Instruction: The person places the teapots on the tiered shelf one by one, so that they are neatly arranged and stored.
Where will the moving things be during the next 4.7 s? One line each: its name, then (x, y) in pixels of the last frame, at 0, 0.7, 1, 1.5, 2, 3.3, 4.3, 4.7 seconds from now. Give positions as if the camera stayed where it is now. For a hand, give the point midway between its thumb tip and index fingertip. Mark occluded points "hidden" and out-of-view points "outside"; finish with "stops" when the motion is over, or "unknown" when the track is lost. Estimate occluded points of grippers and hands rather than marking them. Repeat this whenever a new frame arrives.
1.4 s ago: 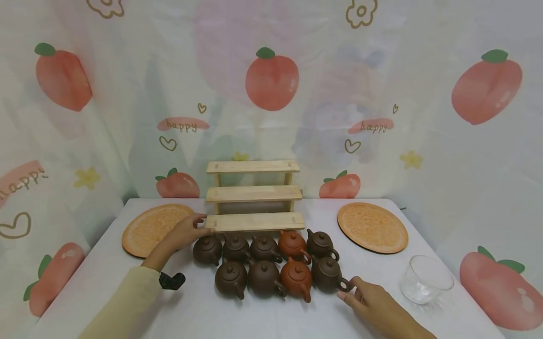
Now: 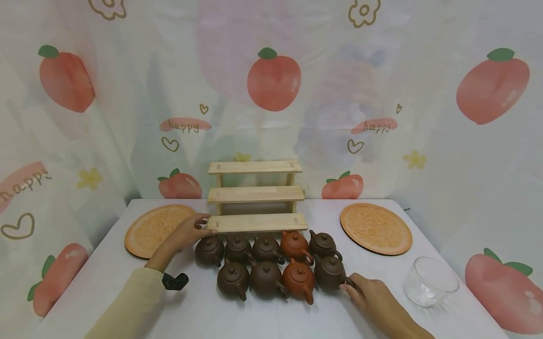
dark brown clay teapot: (329, 272) (323, 227) (317, 201) (304, 169) (296, 159) (288, 159) stops
right hand: (354, 288) (348, 244) (339, 217) (323, 183) (314, 169) (305, 169) (332, 216) (341, 245)

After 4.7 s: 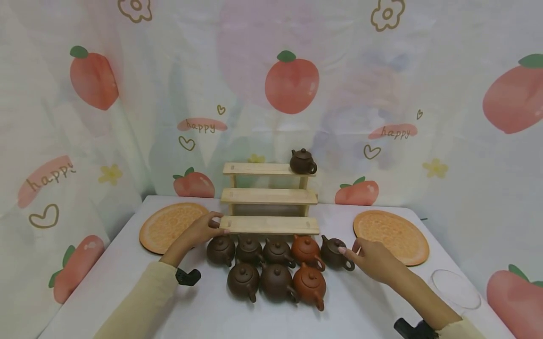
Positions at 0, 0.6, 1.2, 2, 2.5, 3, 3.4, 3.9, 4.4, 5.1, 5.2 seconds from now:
dark brown clay teapot: (333, 253) (335, 253) (335, 252) (335, 249) (335, 235) (322, 219) (302, 210) (283, 187) (277, 167) (274, 159) (275, 160)
right hand: (355, 252) (352, 265) (354, 266) (356, 262) (355, 251) (342, 233) (322, 223) (303, 200) (295, 178) (289, 167) (289, 167)

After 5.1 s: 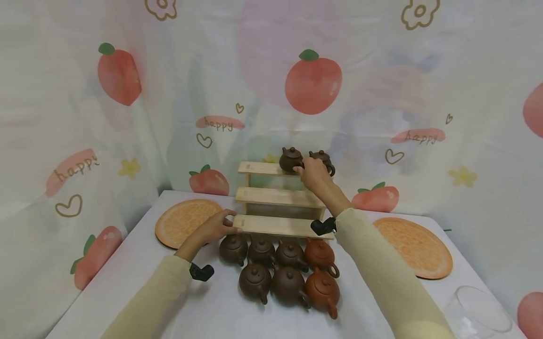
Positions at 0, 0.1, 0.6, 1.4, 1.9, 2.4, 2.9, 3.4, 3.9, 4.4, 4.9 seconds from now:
red-orange clay teapot: (319, 254) (319, 254) (319, 254) (319, 254) (319, 254) (319, 254) (320, 255) (319, 253) (320, 251) (317, 244) (307, 231)
right hand: (306, 169) (306, 168) (306, 171) (312, 187) (334, 235) (345, 272) (341, 271) (341, 270) (342, 267) (339, 260) (329, 248)

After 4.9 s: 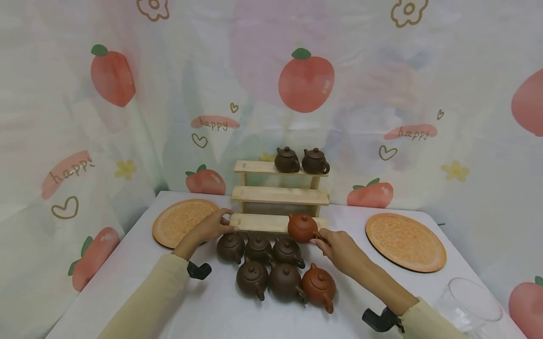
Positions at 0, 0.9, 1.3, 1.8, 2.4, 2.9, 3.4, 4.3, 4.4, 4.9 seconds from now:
red-orange clay teapot: (302, 228) (268, 186) (261, 166) (260, 158) stops
right hand: (324, 244) (289, 199) (279, 180) (276, 170) (273, 169) (274, 171) (283, 183) (336, 284) (336, 299) (339, 303)

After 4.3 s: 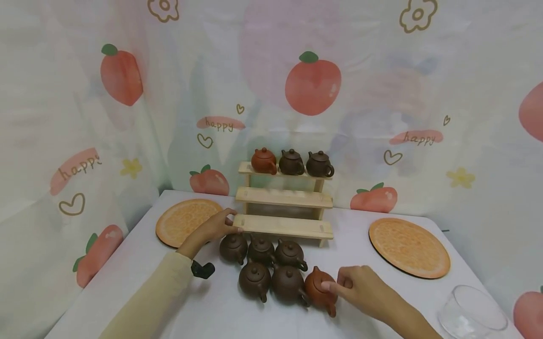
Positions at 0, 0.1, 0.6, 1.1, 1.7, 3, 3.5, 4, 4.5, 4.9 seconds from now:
red-orange clay teapot: (320, 287) (320, 287) (322, 291) (322, 292) (327, 286) (323, 201) (321, 193) stops
right hand: (340, 288) (339, 302) (342, 307) (344, 310) (348, 302) (344, 217) (340, 205) (338, 204) (338, 204) (340, 223)

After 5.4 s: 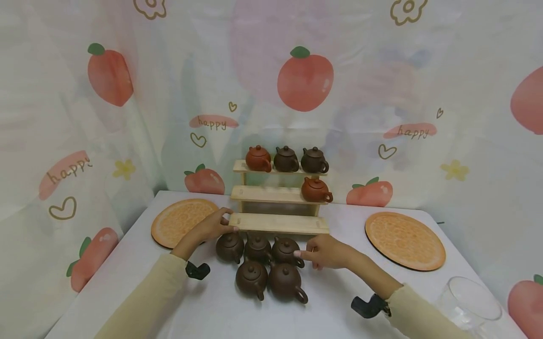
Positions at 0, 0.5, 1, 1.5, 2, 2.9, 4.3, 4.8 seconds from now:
dark brown clay teapot: (285, 250) (286, 250) (286, 250) (286, 250) (288, 250) (290, 223) (285, 188) (286, 188)
right hand: (312, 258) (308, 264) (309, 263) (309, 263) (311, 263) (314, 236) (302, 199) (303, 198)

